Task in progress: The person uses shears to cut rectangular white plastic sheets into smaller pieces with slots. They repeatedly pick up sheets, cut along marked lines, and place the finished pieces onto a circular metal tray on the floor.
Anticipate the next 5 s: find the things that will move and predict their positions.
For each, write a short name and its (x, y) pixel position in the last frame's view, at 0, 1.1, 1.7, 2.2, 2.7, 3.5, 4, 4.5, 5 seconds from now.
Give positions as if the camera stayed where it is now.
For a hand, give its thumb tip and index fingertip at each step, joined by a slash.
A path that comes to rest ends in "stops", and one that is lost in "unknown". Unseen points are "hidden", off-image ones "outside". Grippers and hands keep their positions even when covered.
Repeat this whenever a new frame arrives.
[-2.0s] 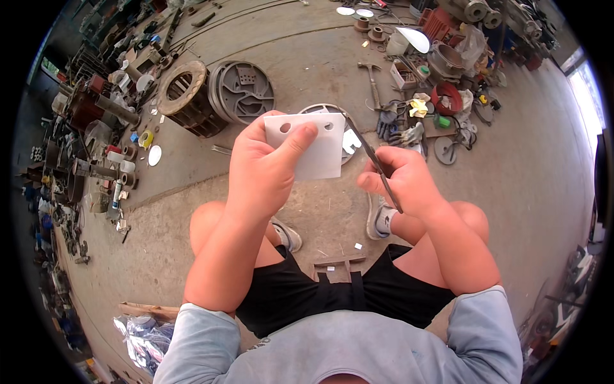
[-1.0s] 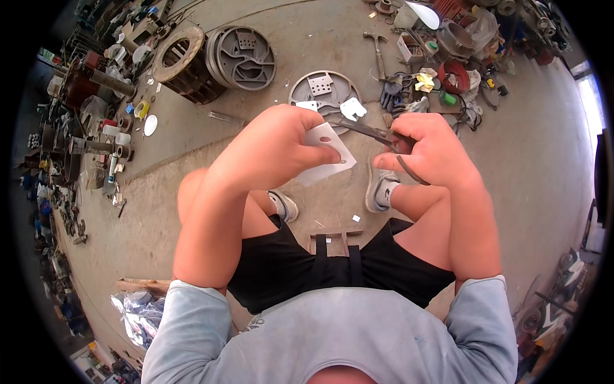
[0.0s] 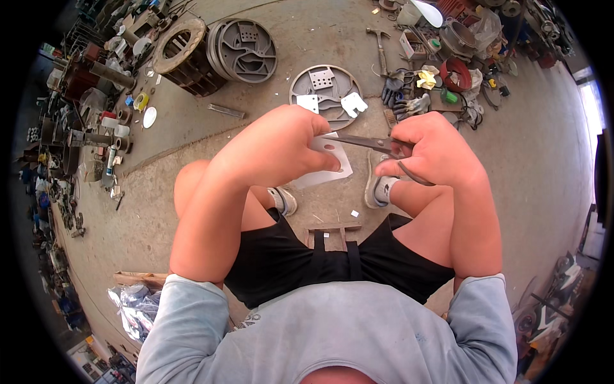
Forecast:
white plastic sheet with two holes and clipped corners: (323, 163) (331, 89) (345, 113) (474, 217) (463, 181) (371, 60) (332, 93) (323, 84) (323, 84)
dark metal shears: (382, 145) (407, 59) (413, 60) (529, 212) (518, 177) (399, 45) (339, 79) (323, 69) (341, 70)
left hand: (326, 165)/(324, 150) (296, 58)/(329, 67) (209, 114)/(244, 115) (239, 287)/(231, 264) (208, 239)/(220, 242) (258, 46)/(254, 51) (307, 97)/(310, 83) (313, 96)/(314, 80) (314, 96)/(315, 82)
right hand: (381, 176)/(404, 153) (363, 84)/(365, 83) (370, 88)/(369, 77) (504, 213)/(504, 198) (491, 177)/(489, 165) (379, 45)/(379, 45) (334, 88)/(336, 86) (324, 80)/(329, 78) (338, 79)/(346, 78)

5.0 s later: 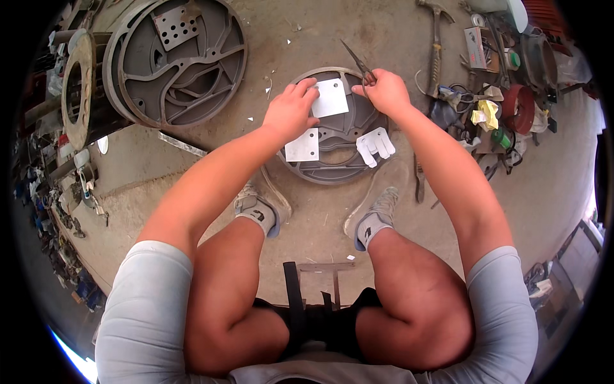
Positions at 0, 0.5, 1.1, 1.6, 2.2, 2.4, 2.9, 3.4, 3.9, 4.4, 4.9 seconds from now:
dark metal shears: (365, 70) (353, 73) (354, 74) (354, 74) (353, 74) (353, 74) (353, 74) (353, 73) (352, 72) (360, 73) (367, 126)

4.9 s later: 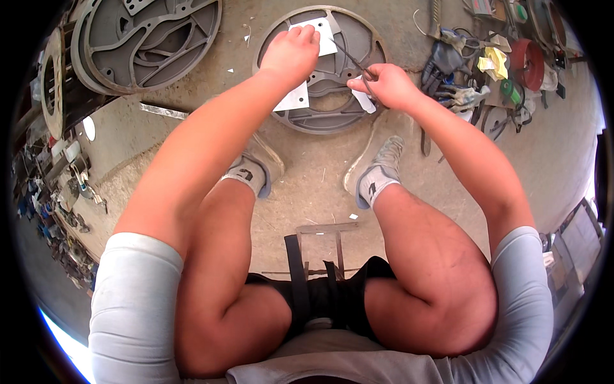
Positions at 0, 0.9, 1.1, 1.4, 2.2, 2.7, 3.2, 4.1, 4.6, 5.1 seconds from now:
white plastic sheet with two holes and clipped corners: (315, 38) (321, 37) (323, 38) (325, 33) (326, 37) (327, 40) (324, 46) (323, 45) (324, 45) (328, 42)
dark metal shears: (361, 69) (344, 93) (343, 90) (343, 81) (339, 76) (339, 77) (339, 79) (340, 81) (340, 81) (334, 77)
right hand: (349, 85)/(371, 89) (335, 86)/(338, 121) (335, 85)/(338, 119) (333, 76)/(334, 111) (330, 71)/(330, 102) (329, 72)/(331, 103) (327, 75)/(333, 106) (327, 78)/(338, 110) (329, 77)/(338, 109) (323, 75)/(329, 104)

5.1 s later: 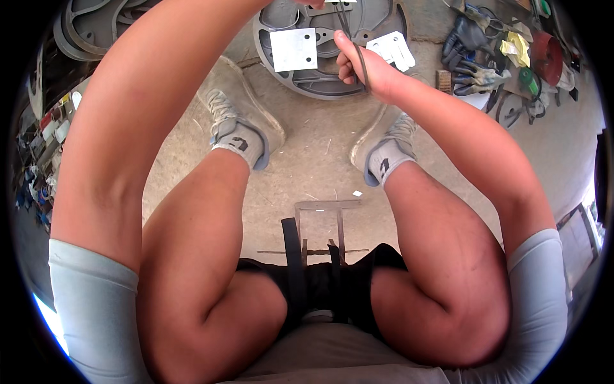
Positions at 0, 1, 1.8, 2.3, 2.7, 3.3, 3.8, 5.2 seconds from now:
dark metal shears: (348, 36) (341, 34) (340, 40) (341, 42) (340, 42) (333, 34) (331, 34) (330, 40)
right hand: (335, 33)/(339, 67) (328, 31)/(333, 67) (326, 37)/(337, 73) (325, 38)/(339, 72) (327, 37)/(335, 72) (323, 30)/(320, 67) (317, 28)/(317, 64) (314, 38)/(321, 75)

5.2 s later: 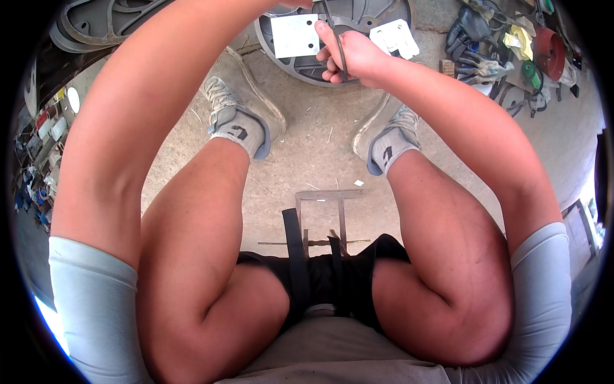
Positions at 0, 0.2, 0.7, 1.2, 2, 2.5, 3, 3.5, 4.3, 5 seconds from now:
dark metal shears: (333, 27) (332, 27) (338, 25) (519, 277) outside outside outside outside outside outside
right hand: (316, 24)/(323, 62) (316, 24)/(324, 61) (321, 23)/(331, 59) (468, 333)/(435, 257) outside outside outside outside outside outside

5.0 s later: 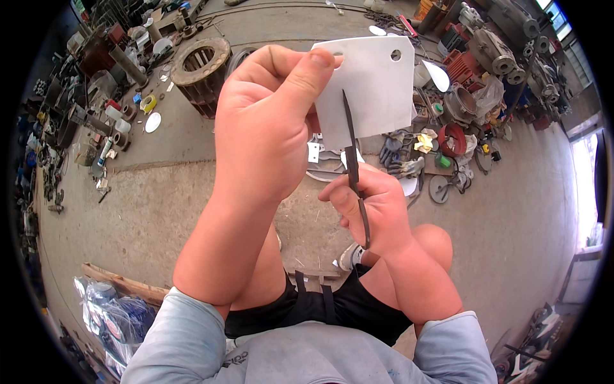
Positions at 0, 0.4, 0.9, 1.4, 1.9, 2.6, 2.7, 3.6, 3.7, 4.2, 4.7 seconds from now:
white plastic sheet with two holes and clipped corners: (364, 89) (369, 94) (366, 99) (331, 73) (334, 77) (330, 77) (330, 77) (330, 80) (331, 81) (334, 85) (343, 92)
dark metal shears: (353, 171) (356, 170) (354, 173) (341, 184) (342, 181) (340, 181) (340, 180) (338, 178) (339, 178) (339, 175) (342, 169)
left hand: (321, 49)/(324, 71) (330, 53)/(332, 77) (320, 57)/(325, 76) (272, 38)/(283, 54) (273, 41)/(279, 54) (269, 41)/(278, 54) (269, 45)/(278, 57) (280, 47)/(285, 64) (282, 49)/(286, 64) (287, 52)/(289, 67) (296, 54)/(298, 72)
right hand: (322, 194)/(329, 196) (329, 193)/(331, 195) (322, 201)/(332, 202) (320, 213)/(329, 218) (318, 207)/(330, 215) (314, 208)/(325, 211) (316, 207)/(323, 210) (317, 202)/(324, 215) (320, 200)/(323, 213) (317, 200)/(329, 215) (320, 196)/(335, 211)

